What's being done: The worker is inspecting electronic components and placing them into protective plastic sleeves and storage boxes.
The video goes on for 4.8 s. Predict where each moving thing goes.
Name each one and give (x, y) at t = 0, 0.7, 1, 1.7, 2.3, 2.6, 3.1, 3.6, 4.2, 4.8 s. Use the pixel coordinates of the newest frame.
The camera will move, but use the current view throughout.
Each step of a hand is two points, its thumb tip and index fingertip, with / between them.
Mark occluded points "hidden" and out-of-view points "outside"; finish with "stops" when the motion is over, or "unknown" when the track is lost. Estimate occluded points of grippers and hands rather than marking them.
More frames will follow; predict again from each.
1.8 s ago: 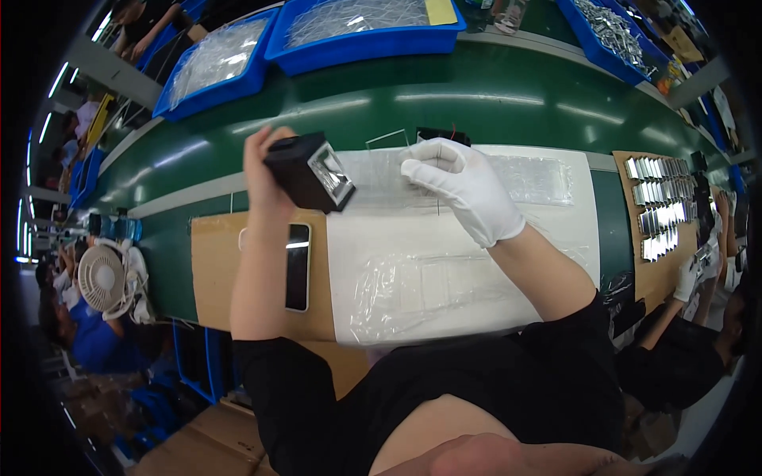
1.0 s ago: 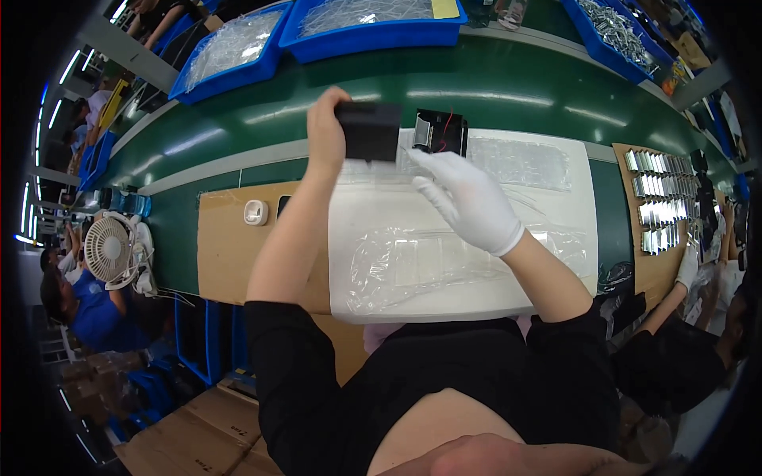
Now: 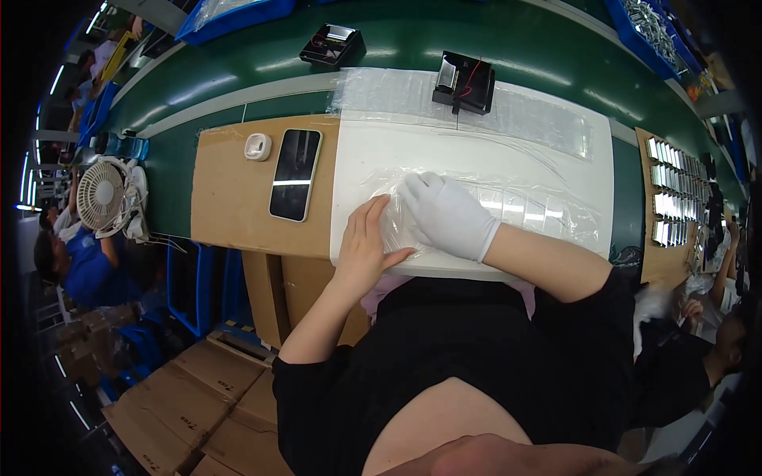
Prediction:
black lamp housing: (464, 83) (464, 83) (464, 83) (464, 83) (464, 83) (464, 83) (455, 85) (451, 97) (453, 124) (465, 135)
clear plastic sleeve of panes: (491, 217) (485, 215) (480, 213) (481, 215) (471, 209) (466, 216) stops
small clear pane: hidden hidden hidden hidden (438, 168) (514, 129) (528, 124) (553, 125) (541, 128) (526, 145)
left hand: (412, 249)/(388, 201) (416, 244)/(383, 202) (424, 238)/(386, 198) (421, 244)/(389, 197) (428, 238)/(387, 192) (399, 236)/(385, 201) (472, 104)/(467, 83) (450, 58)/(462, 63) (462, 82)/(481, 104) (471, 93)/(491, 109)
right hand: (418, 219)/(416, 197) (426, 201)/(416, 185) (431, 211)/(414, 186) (417, 218)/(406, 198) (454, 179)/(446, 162) (528, 126)/(520, 118) (541, 133)/(531, 116) (574, 132)/(562, 128) (548, 135)/(540, 132) (530, 158)/(524, 161)

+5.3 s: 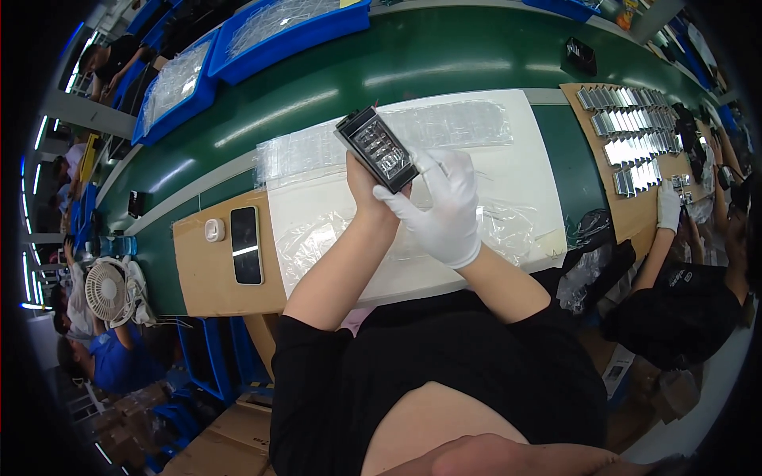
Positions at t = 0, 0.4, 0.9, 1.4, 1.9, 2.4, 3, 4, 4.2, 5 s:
black lamp housing: (377, 150) (380, 157) (387, 208) (329, 280) (305, 324) (311, 306) (303, 307) (300, 280) (304, 271) (205, 139)
clear plastic sleeve of panes: (411, 240) (411, 240) (411, 240) (411, 240) (411, 240) (394, 238) (384, 246) (384, 246) (384, 246) (388, 236)
small clear pane: (383, 148) (381, 156) (390, 209) (402, 177) hidden hidden hidden hidden hidden hidden
small clear pane: hidden hidden hidden hidden hidden hidden (303, 222) (327, 235) (330, 236) hidden
left hand: (356, 141)/(376, 136) (360, 143)/(379, 144) (366, 206)/(375, 193) (311, 257)/(328, 270) (276, 286)/(299, 309) (290, 264)/(313, 288) (271, 271)/(314, 288) (268, 283)/(303, 233) (275, 271)/(306, 228) (393, 252)/(379, 229)
right hand: (385, 189)/(408, 154) (386, 200)/(414, 160) (415, 227)/(415, 192) (386, 190)/(393, 193) (307, 188)/(300, 180) (337, 256)/(318, 241) (311, 193)/(303, 191) (347, 248)/(342, 238) (353, 251)/(350, 245) (436, 228)/(415, 208)

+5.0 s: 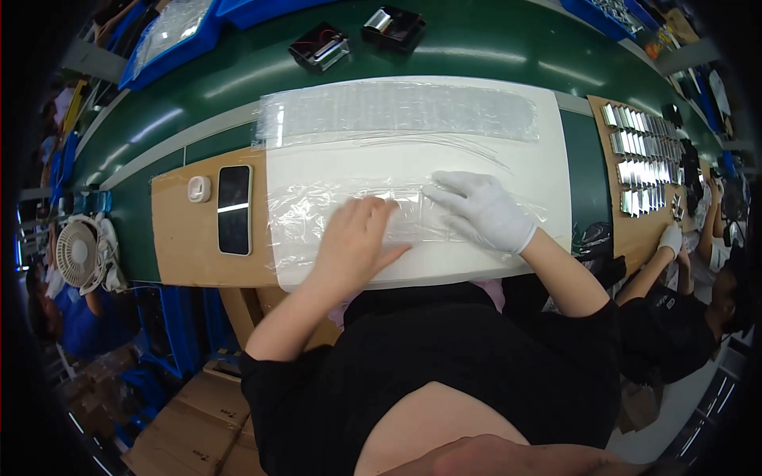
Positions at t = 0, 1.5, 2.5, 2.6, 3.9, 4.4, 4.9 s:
black lamp housing: (393, 29) (393, 29) (366, 84) (369, 91) (308, 60) stops
clear plastic sleeve of panes: (405, 217) (394, 227) (416, 219) (416, 219) (404, 216) (392, 220) (399, 213)
small clear pane: hidden (439, 148) (450, 90) (444, 93) hidden hidden hidden
left hand: (403, 234)/(394, 207) (416, 276)/(427, 245) (310, 64)/(339, 64) (314, 68)/(350, 73) (425, 257)/(443, 240) (416, 270)/(440, 249) (422, 268)/(445, 245)
right hand: (449, 214)/(431, 188) (452, 144)/(444, 145) (463, 102)/(455, 101) (458, 104)/(451, 104) (490, 202)/(493, 190) (486, 180)/(491, 174) (488, 170)/(493, 165)

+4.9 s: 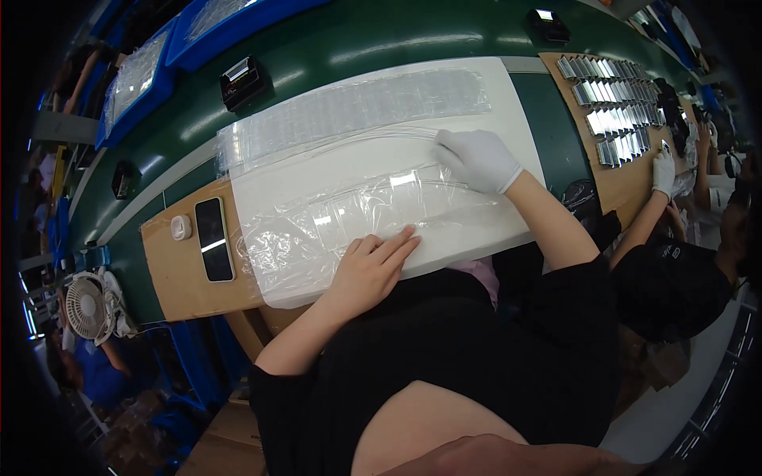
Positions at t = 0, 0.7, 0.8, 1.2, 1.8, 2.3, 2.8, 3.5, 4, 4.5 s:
clear plastic sleeve of panes: (363, 214) (355, 219) (355, 218) (358, 216) (367, 213) (366, 208) (363, 194) (367, 189) (364, 186) (378, 180)
left hand: (396, 264)/(412, 237) (418, 244)/(428, 224) (417, 250)/(429, 230) (420, 271)/(437, 249) (317, 257)/(297, 230) (313, 249)/(301, 244) (303, 239)/(292, 230) (323, 228)/(301, 198) (324, 229)/(302, 194) (324, 233)/(304, 206)
right hand: (443, 153)/(449, 146) (429, 159)/(436, 148) (431, 156)/(438, 148) (438, 197)/(425, 181) (440, 206)/(419, 180) (448, 174)/(426, 157) (455, 172)/(433, 164) (422, 184)/(405, 163) (416, 157)/(408, 146) (447, 104)/(441, 104)

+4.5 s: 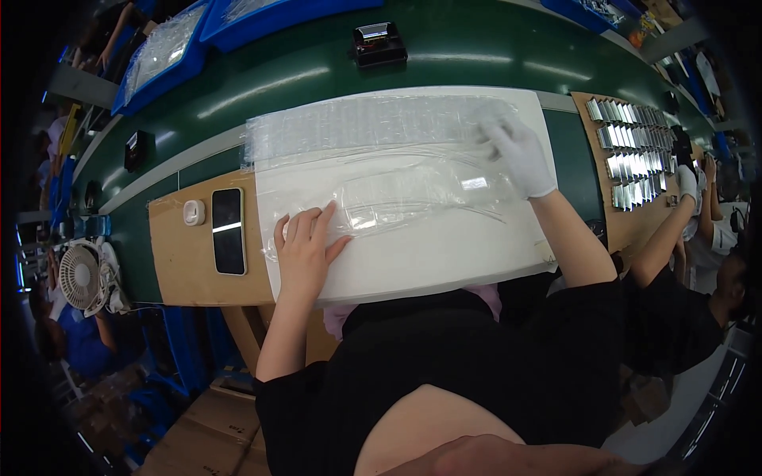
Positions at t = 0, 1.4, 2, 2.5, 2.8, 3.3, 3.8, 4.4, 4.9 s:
black lamp housing: (379, 45) (397, 136) (403, 139) (286, 221) (281, 245) (281, 229) (313, 227) (297, 224) (264, 240)
clear plastic sleeve of panes: (405, 194) (401, 201) (401, 201) (401, 201) (401, 201) (381, 203) (368, 211) (322, 260) (322, 260)
small clear pane: (476, 127) (450, 123) (450, 125) (364, 175) outside hidden hidden hidden hidden
small clear pane: hidden hidden hidden hidden hidden hidden hidden (385, 120) (312, 156)
left hand: (345, 239)/(330, 210) (367, 70)/(407, 101) (371, 78)/(409, 110) (238, 178)/(286, 195) (233, 221)/(272, 219) (242, 213)/(278, 201) (275, 194)/(312, 193) (261, 193)/(303, 188) (225, 207)/(264, 189)
right hand: (487, 133)/(479, 132) (451, 141)/(450, 104) (448, 168)/(444, 120) (380, 175)/(377, 169) (319, 12)/(318, 6) (374, 211)/(360, 192) (365, 208)/(358, 193) (388, 110)/(383, 116) (345, 181)/(339, 156)

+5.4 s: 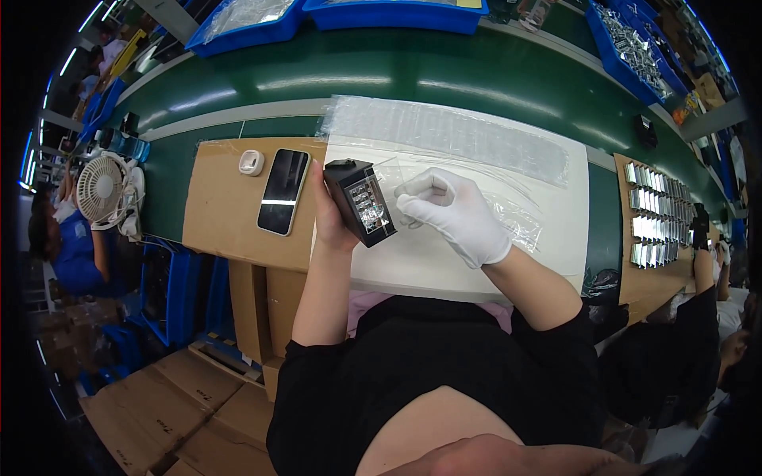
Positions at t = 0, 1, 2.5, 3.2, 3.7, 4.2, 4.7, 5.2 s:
black lamp housing: (358, 202) (377, 95) (380, 12) stops
black lamp housing: (644, 131) (644, 131) (644, 131) (644, 131) (644, 131) (639, 78) (695, 174) (660, 166)
clear plastic sleeve of panes: (429, 212) (431, 208) (437, 208) (471, 217) stops
small clear pane: hidden hidden hidden (577, 153) (549, 165) (545, 173) (547, 152) hidden
left hand: (307, 164)/(354, 162) (311, 85)/(334, 85) (426, 229)/(427, 182) (416, 208)/(421, 179) (524, 117)/(536, 99) (529, 89)/(526, 71) (478, 86)/(503, 121) (478, 97)/(478, 119)
right hand: (404, 206)/(402, 198) (455, 244)/(446, 229) (447, 211)/(445, 197) (590, 161)/(583, 150) (551, 188)/(551, 173) (553, 183)/(551, 176) (548, 161)/(547, 159) (516, 184)/(515, 176)

